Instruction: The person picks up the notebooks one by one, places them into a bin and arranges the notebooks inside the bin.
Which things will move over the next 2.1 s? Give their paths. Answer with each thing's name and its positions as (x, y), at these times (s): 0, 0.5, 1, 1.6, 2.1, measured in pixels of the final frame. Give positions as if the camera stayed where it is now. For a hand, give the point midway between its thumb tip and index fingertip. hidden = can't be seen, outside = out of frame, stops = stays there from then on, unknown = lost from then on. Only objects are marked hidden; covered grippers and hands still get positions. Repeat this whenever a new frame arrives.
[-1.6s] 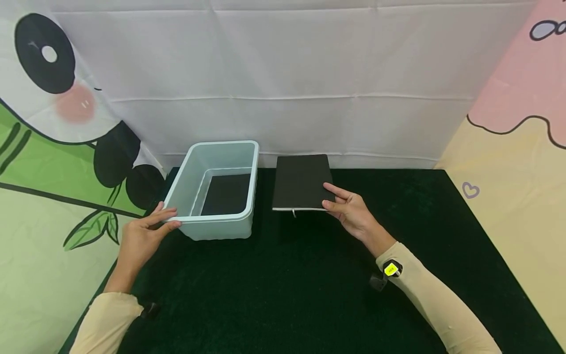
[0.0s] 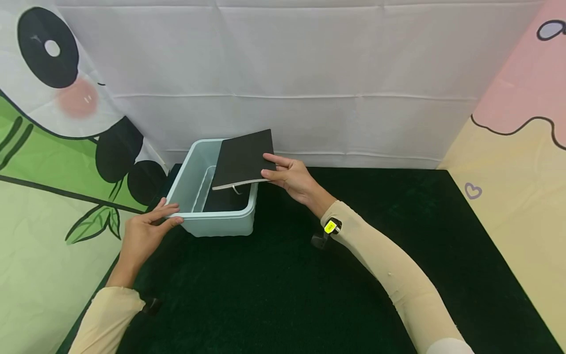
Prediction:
black notebook: (244, 159) (232, 166) (227, 170) (229, 177) (227, 179)
right hand: (256, 164) (239, 168) (230, 169) (225, 173) (221, 177)

